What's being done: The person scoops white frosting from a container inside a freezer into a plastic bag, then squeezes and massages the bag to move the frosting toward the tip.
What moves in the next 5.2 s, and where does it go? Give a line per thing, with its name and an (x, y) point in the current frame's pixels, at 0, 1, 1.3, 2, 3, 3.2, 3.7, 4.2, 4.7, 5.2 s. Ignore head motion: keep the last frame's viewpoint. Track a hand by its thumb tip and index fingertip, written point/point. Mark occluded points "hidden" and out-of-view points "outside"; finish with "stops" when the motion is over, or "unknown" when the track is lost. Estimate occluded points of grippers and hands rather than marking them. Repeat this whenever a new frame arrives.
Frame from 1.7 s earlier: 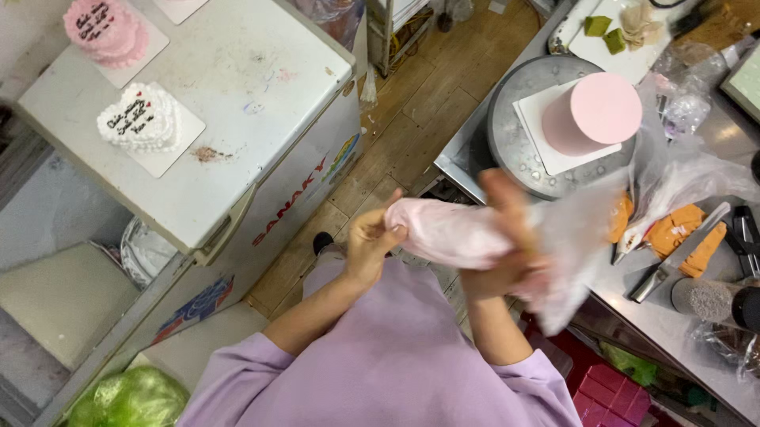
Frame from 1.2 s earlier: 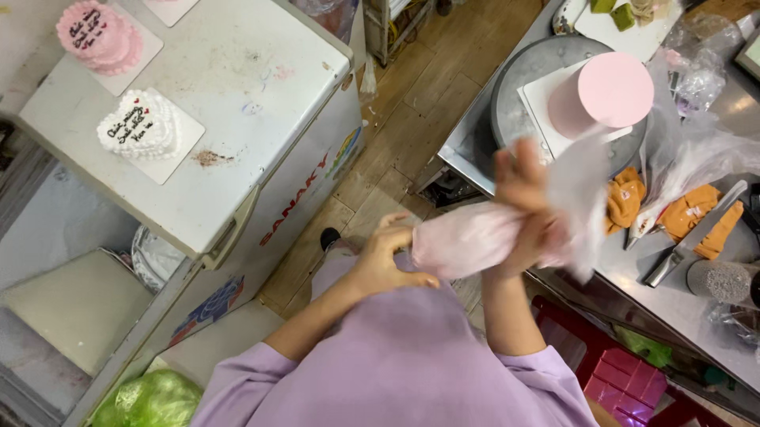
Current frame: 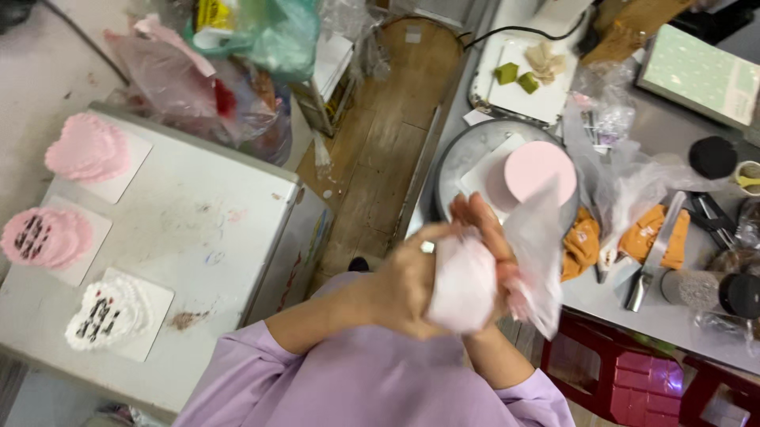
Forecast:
piping bag of pink frosting: (469, 279) (584, 265) (591, 256) (538, 237) (581, 228) (579, 201) (575, 203) (585, 228) (563, 251) (582, 249)
left hand: (473, 332)/(489, 281) (555, 317)/(569, 276) (532, 296)/(528, 248) (549, 257)/(541, 210) (561, 281)/(575, 242) (570, 269)/(571, 195) (566, 267)/(568, 201) (573, 273)/(588, 205) (546, 290)/(546, 243) (537, 313)/(568, 247)
right hand: (490, 278)/(462, 245) (654, 255)/(639, 196) (710, 277)/(701, 210) (552, 258)/(536, 220) (606, 221)/(610, 170) (609, 215)/(612, 164) (599, 219)/(593, 171) (625, 241)/(617, 192) (596, 301)/(563, 249) (644, 289)/(576, 258)

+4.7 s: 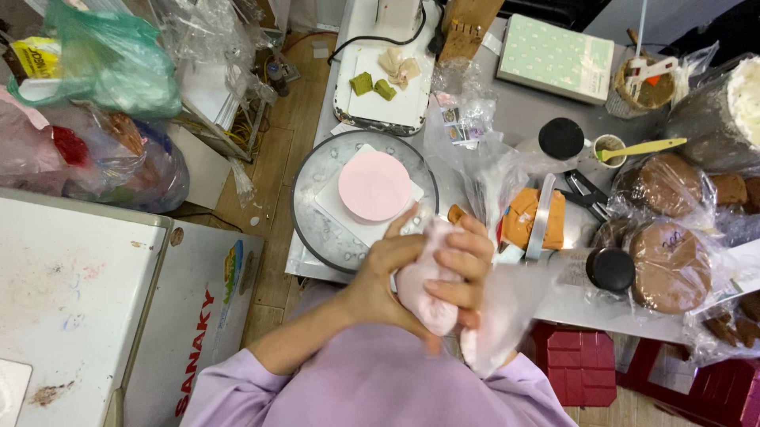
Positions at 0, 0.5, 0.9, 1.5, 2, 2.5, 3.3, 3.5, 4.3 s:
piping bag of pink frosting: (439, 282) (453, 281) (421, 277) (447, 275) (447, 276) (449, 245) (427, 206) (450, 225) (452, 261)
left hand: (431, 325)/(425, 275) (424, 351)/(445, 276) (351, 293)/(380, 234) (439, 326)/(451, 263) (434, 313)/(446, 274) (404, 239)/(405, 214) (446, 257)/(418, 189) (452, 265)/(455, 224) (446, 327)/(461, 273)
right hand: (477, 327)/(433, 286) (504, 320)/(443, 295) (481, 306)/(454, 287) (466, 311)/(438, 283) (497, 288)/(462, 261) (518, 284)/(460, 257) (474, 248)/(443, 217) (492, 251)/(460, 223) (517, 290)/(463, 263)

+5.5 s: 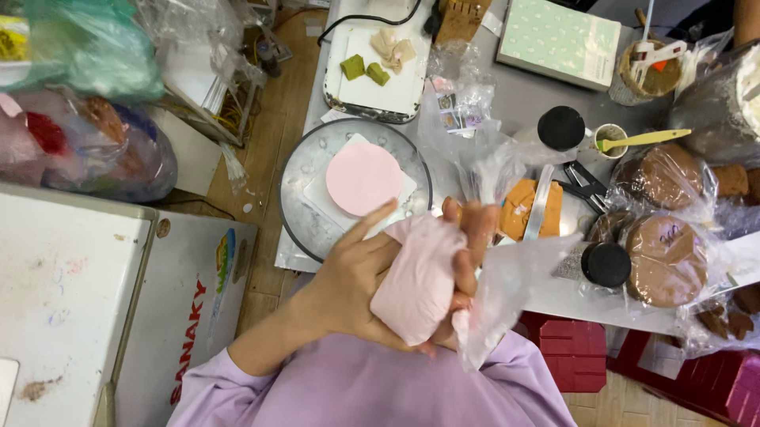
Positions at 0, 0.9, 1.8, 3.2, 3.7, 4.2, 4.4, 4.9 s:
piping bag of pink frosting: (425, 279) (455, 257) (433, 269) (427, 257) (467, 277) (474, 286) (459, 274) (476, 269)
left hand: (433, 344)/(439, 289) (434, 333)/(458, 274) (413, 304)/(427, 259) (401, 319)/(417, 231) (462, 349)/(468, 280) (466, 383)/(486, 308) (472, 344)/(474, 268) (472, 325)/(485, 262)
right hand: (456, 279)/(439, 238) (464, 259)/(442, 217) (446, 251)/(416, 251) (465, 278)/(436, 242) (476, 273)/(473, 229) (515, 245)/(498, 215) (495, 238)/(481, 212) (481, 260)/(462, 244)

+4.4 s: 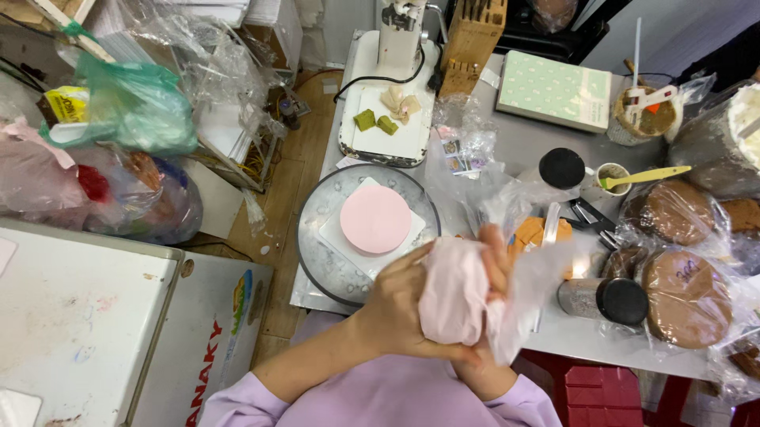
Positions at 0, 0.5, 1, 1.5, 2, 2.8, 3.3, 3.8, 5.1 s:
piping bag of pink frosting: (461, 292) (474, 288) (464, 255) (489, 293) (478, 290) (482, 279) (490, 298) (544, 265) (468, 242)
left hand: (478, 359)/(473, 285) (477, 342)/(483, 278) (461, 324)/(470, 261) (424, 355)/(424, 329) (419, 339)/(442, 263) (448, 334)/(448, 247) (455, 311)/(469, 290) (428, 273)/(430, 241) (381, 239)/(375, 235)
right hand: (492, 256)/(478, 231) (480, 277)/(461, 262) (480, 267)/(457, 261) (571, 256)/(530, 265) (596, 261)/(560, 277) (585, 254)/(544, 262) (581, 276)/(542, 303) (646, 250)/(603, 277) (542, 234)/(482, 192)

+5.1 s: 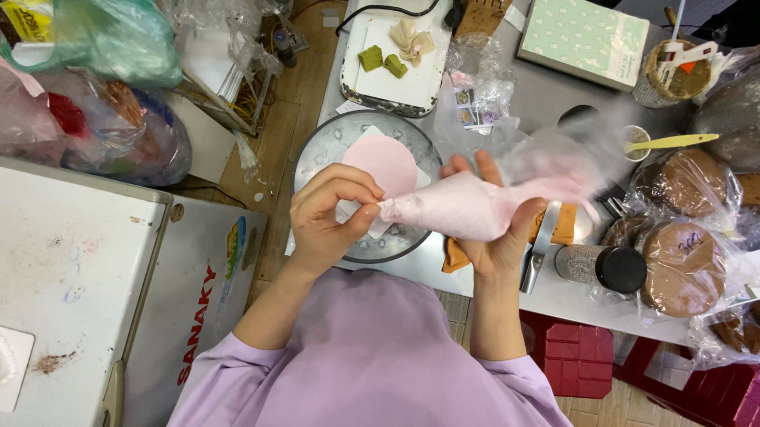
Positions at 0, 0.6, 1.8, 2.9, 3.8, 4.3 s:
piping bag of pink frosting: (475, 206) (468, 199) (436, 200) (610, 44) (580, 45) (580, 45)
orange cloth with frosting smears: (455, 254) (455, 254) (455, 254) (455, 254) (455, 254) (456, 216)
left hand: (378, 205)/(372, 201) (386, 198)/(380, 192) (425, 248)/(420, 187) (341, 120)/(337, 100) (320, 171)/(310, 153) (311, 193)/(305, 174)
right hand: (545, 200)/(482, 157) (571, 183)/(518, 212) (496, 178)/(452, 175) (644, 50)/(627, 28) (504, 125)/(491, 123) (474, 213)/(479, 199)

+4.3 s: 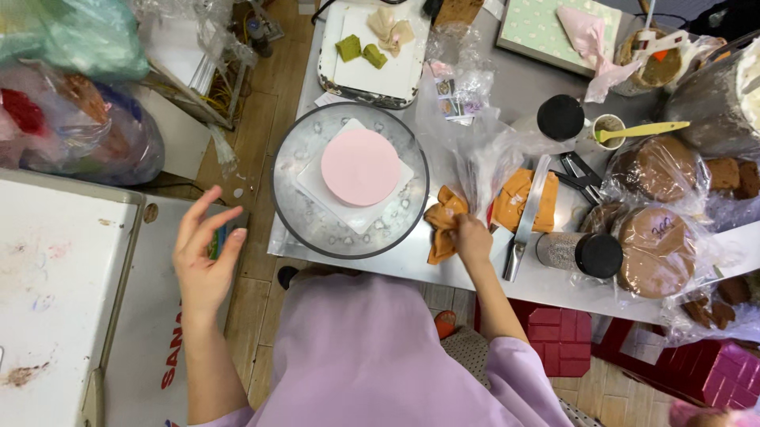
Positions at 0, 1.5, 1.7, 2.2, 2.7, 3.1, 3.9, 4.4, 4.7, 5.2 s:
orange cloth with frosting smears: (445, 223) (247, 277) (241, 274) (246, 216) (260, 243) (262, 254) (289, 263) (322, 269) (327, 270) (314, 262)
left hand: (243, 231)/(237, 211) outside outside outside outside/(14, 350) (53, 344)/(96, 317) (132, 366)/(138, 345) outside/(180, 388) outside/(164, 407) (217, 402)/(211, 379)
right hand: (451, 232)/(457, 217) (151, 351)/(161, 334) (160, 338)/(149, 312) (205, 337)/(214, 319) (218, 300)/(212, 270) (208, 304)/(191, 308) (233, 323)/(214, 319) (202, 348)/(198, 317) (211, 337)/(206, 314) (214, 336)/(192, 324)

